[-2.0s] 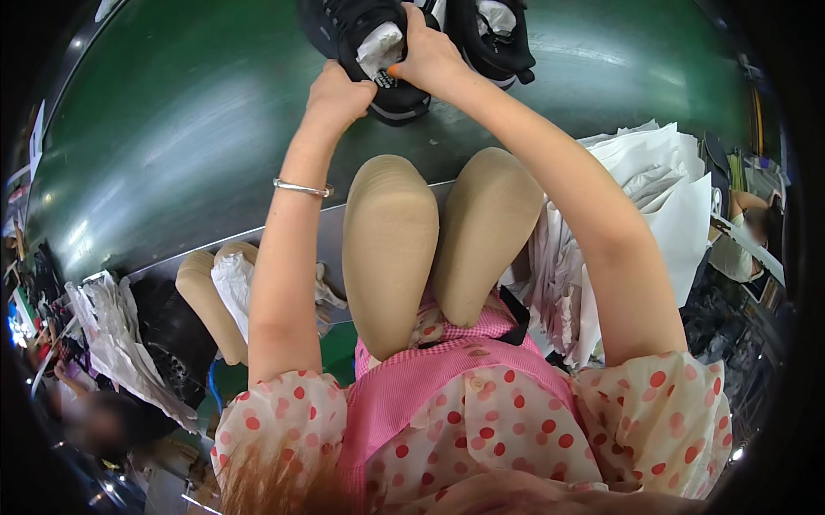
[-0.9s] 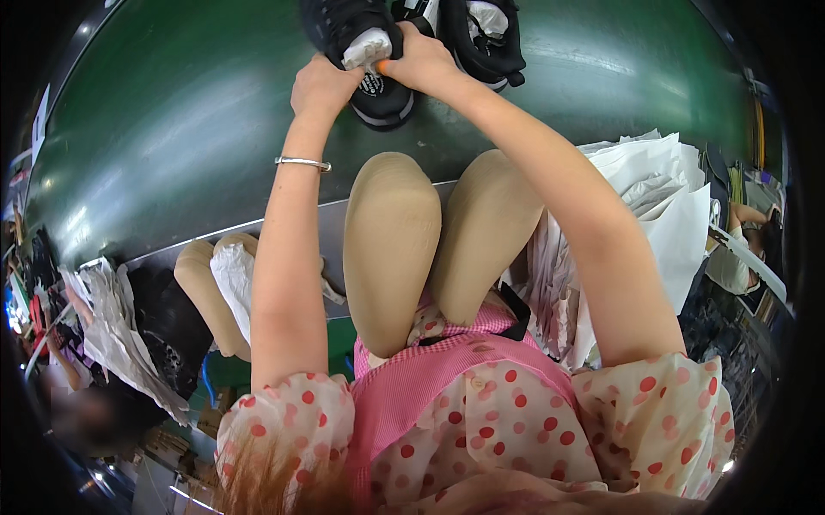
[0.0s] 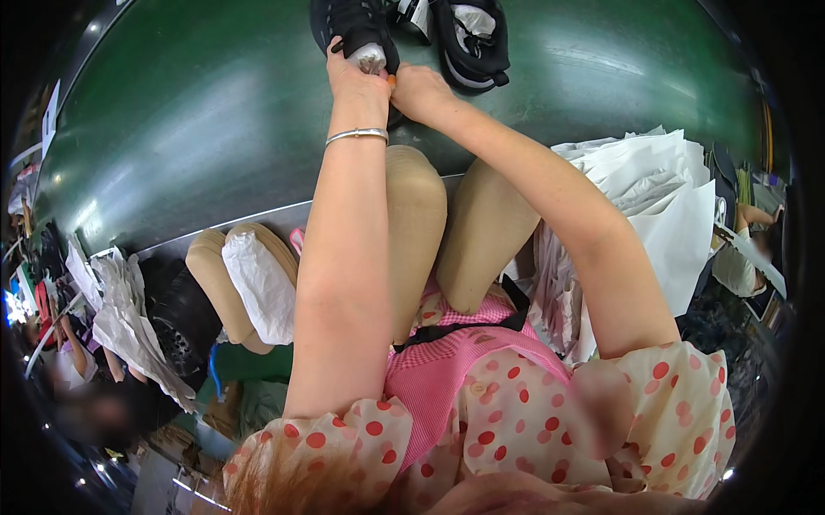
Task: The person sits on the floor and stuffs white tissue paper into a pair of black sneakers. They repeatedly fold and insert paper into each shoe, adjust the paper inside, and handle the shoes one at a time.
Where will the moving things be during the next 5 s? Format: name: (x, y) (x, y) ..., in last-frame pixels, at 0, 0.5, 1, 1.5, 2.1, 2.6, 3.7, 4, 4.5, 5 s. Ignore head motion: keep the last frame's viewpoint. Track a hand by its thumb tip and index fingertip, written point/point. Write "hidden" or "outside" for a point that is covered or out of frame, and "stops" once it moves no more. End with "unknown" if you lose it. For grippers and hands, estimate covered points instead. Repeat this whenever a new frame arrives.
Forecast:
black sneaker with red sole: (357, 39) (354, 49) (362, 67) (335, 76) (345, 83) (355, 83) (327, 64) (346, 63) (339, 63) (333, 70)
white tissue paper sheet: (367, 57) (350, 58) (370, 72) (359, 74) (358, 86) (354, 74) (337, 78) (360, 71) (359, 74) (366, 85)
left hand: (336, 38)/(353, 41) (324, 44)/(358, 57) (367, 34)/(367, 33) (314, 28)/(317, 38) (345, 42)/(343, 51) (343, 39)/(330, 42) (303, 56)/(332, 70) (335, 60)/(358, 78) (361, 103)/(309, 85) (357, 120)/(325, 101)
right hand: (385, 79)/(404, 78) (370, 84)/(393, 82) (383, 88)/(403, 71) (388, 88)/(385, 72) (389, 99)/(395, 94) (366, 95)/(387, 81) (357, 103)/(374, 95) (381, 94)/(396, 85) (364, 77)/(357, 78) (381, 75)/(376, 68)

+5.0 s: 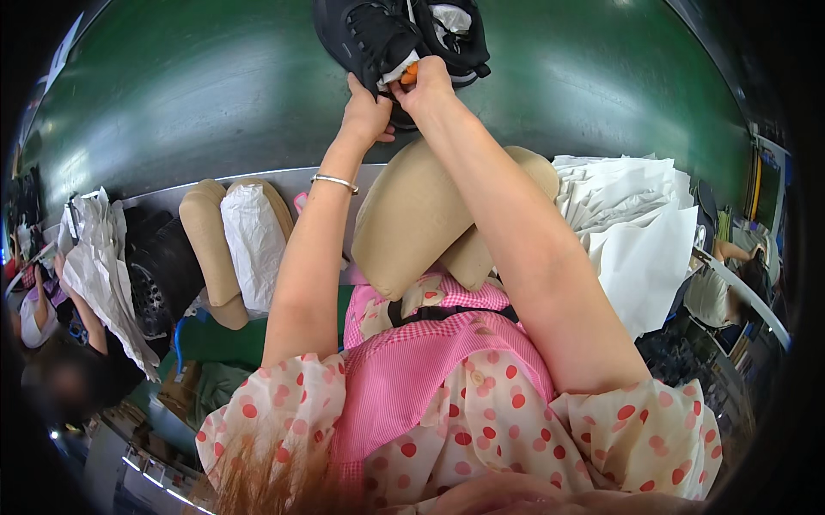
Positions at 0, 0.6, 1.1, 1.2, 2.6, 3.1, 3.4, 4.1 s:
black sneaker with red sole: (371, 49) (333, 47) (447, 44) (453, 48) (465, 59) (453, 60) (435, 61) (402, 83)
black sneaker with hang tags: (451, 32) (442, 12) (594, 50) (589, 61) stops
white tissue paper sheet: (398, 70) (281, 68) (439, 44) (454, 51) (471, 68) (459, 74) (455, 92) (423, 90)
left hand: (383, 99)/(354, 77) (306, 77)/(315, 68) (420, 56)/(417, 60) (434, 61)/(426, 62) (454, 38)/(449, 33) (457, 41)/(450, 50) (443, 3)/(432, 22) (409, 51)/(394, 53)
right hand: (416, 63)/(410, 56) (465, 71)/(469, 44) (565, 85)/(566, 70) (535, 82)/(535, 68) (516, 115)/(508, 98) (480, 94)/(490, 65) (474, 82)/(474, 65) (443, 86)/(447, 84)

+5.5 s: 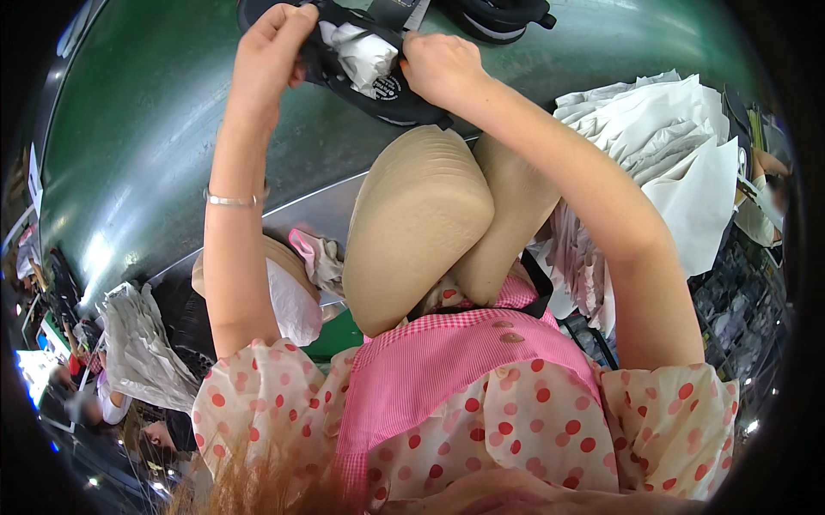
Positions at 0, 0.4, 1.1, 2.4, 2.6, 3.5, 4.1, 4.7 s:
black sneaker with red sole: (351, 58) (352, 58) (332, 41) (137, 42) (474, 303) (631, 363) (621, 356) (546, 303)
white tissue paper sheet: (362, 54) (358, 50) (338, 40) hidden hidden hidden hidden hidden
left hand: (321, 9)/(312, 25) (295, 19)/(284, 27) (319, 39)/(345, 53) (104, 176)/(128, 117) (192, 305)/(212, 209) (521, 349)/(543, 306) (508, 335)/(550, 298) (467, 285)/(497, 272)
right hand: (408, 63)/(415, 53) (408, 59)/(415, 52) (368, 60)/(387, 63) outside unknown

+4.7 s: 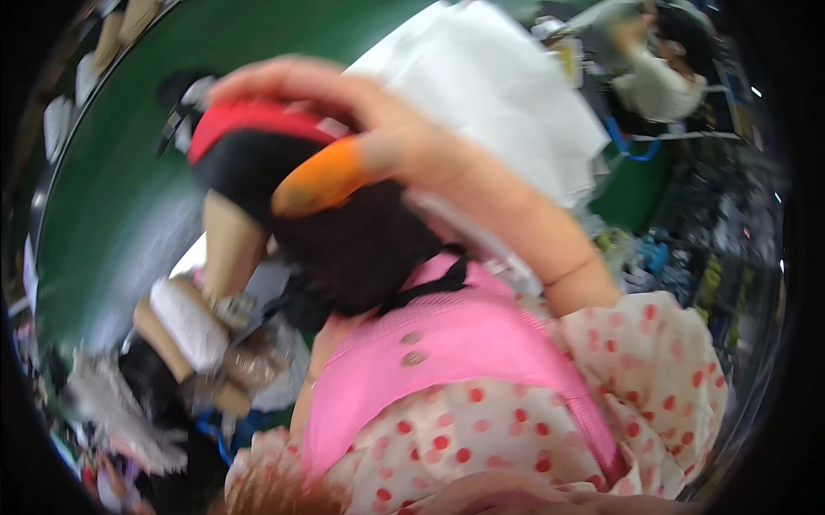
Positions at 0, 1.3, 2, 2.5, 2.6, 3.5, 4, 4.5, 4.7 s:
black sneaker with red sole: (322, 212) (352, 201) (351, 210) (343, 217) (346, 219) (278, 116) (251, 74) (250, 80) (242, 79)
white tissue paper sheet: hidden (324, 308) (335, 298) (329, 314) (329, 311) (245, 132) (258, 72) (256, 71) (250, 69)
left hand: (329, 274)/(364, 260) (278, 304)/(323, 279) (308, 282)/(332, 262) (312, 305)/(328, 283) (318, 309)/(332, 283) (248, 158)/(243, 125) (255, 95)/(240, 91) (242, 90)/(228, 90) (246, 93)/(234, 90)
right hand: (288, 210)/(229, 111) (331, 90)/(293, 68) (324, 99)/(289, 53) (326, 112)/(281, 77) (332, 111)/(284, 78) outside (272, 82)/(276, 52) (272, 85)/(279, 62) (270, 82)/(272, 58)

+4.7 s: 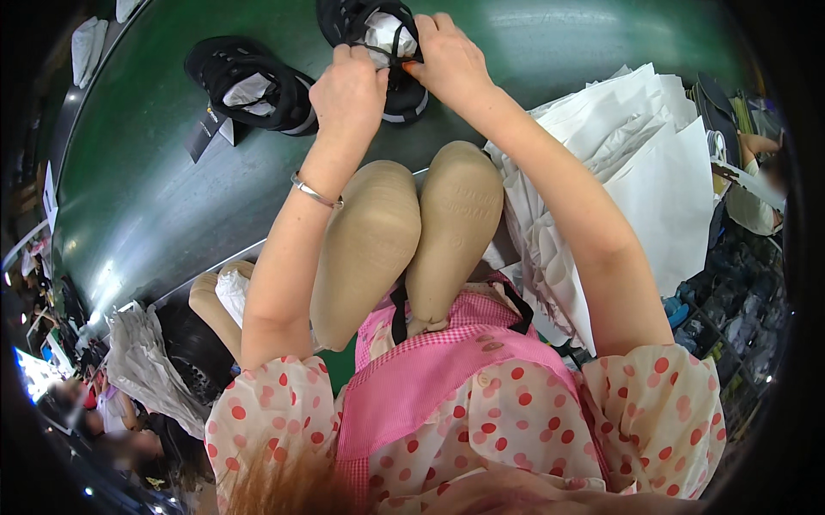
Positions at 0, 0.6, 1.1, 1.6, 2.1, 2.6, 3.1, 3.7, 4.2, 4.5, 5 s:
black sneaker with red sole: (376, 49) (369, 61) (379, 57) (369, 61) (371, 65) (399, 68) (402, 58) (395, 63) stops
white tissue paper sheet: (387, 36) (376, 45) (395, 27) (379, 30) (388, 44) (436, 51) (435, 59) (536, 120) (456, 132) (477, 158) (500, 164)
left hand: (375, 69)/(358, 59) (370, 80)/(346, 70) (356, 38)/(337, 7) (330, 19)/(330, 12) (336, 26)/(326, 14) (365, 29)/(341, 11) (392, 79)/(351, 55) (485, 71)/(464, 36) (474, 108)/(473, 78) (484, 146)/(480, 121) (568, 255)/(539, 201)
right hand: (410, 62)/(420, 29) (398, 44)/(394, 26) (394, 57)/(405, 25) (354, 68)/(387, 39) (357, 54)/(390, 41) (393, 46)/(432, 37) (405, 59)/(442, 54) (624, 179)/(583, 180) (577, 260)/(597, 219) (637, 219)/(612, 201) (664, 282)/(652, 266)

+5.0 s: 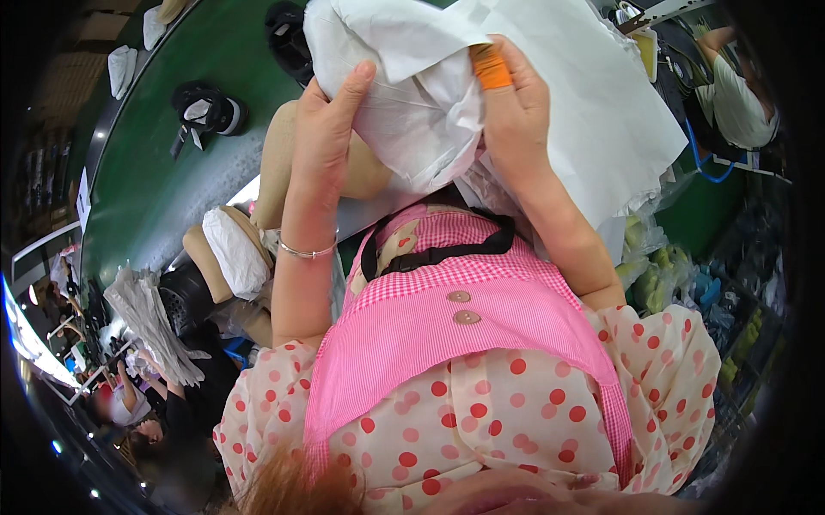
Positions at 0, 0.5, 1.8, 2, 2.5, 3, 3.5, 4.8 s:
white tissue paper sheet: (400, 88) (392, 56) (508, 61) (530, 67) (533, 75) (533, 75) hidden hidden
crumpled white paper wad: hidden hidden (548, 116) (562, 148) (554, 251) (548, 323) (512, 270) (439, 96)
left hand: (352, 63)/(348, 55) (291, 60)/(303, 37) (404, 54)/(422, 57) (449, 58)/(473, 96) (480, 140)/(537, 163) (564, 314)/(548, 320) (493, 273)/(489, 275) (422, 110)/(416, 115)
right hand: (486, 52)/(465, 49) (534, 5)/(511, 3) (579, 109)/(563, 94) (587, 152)/(570, 141) (567, 257)/(562, 245) (550, 339)/(569, 316) (503, 306)/(520, 289) (446, 302)/(449, 297)

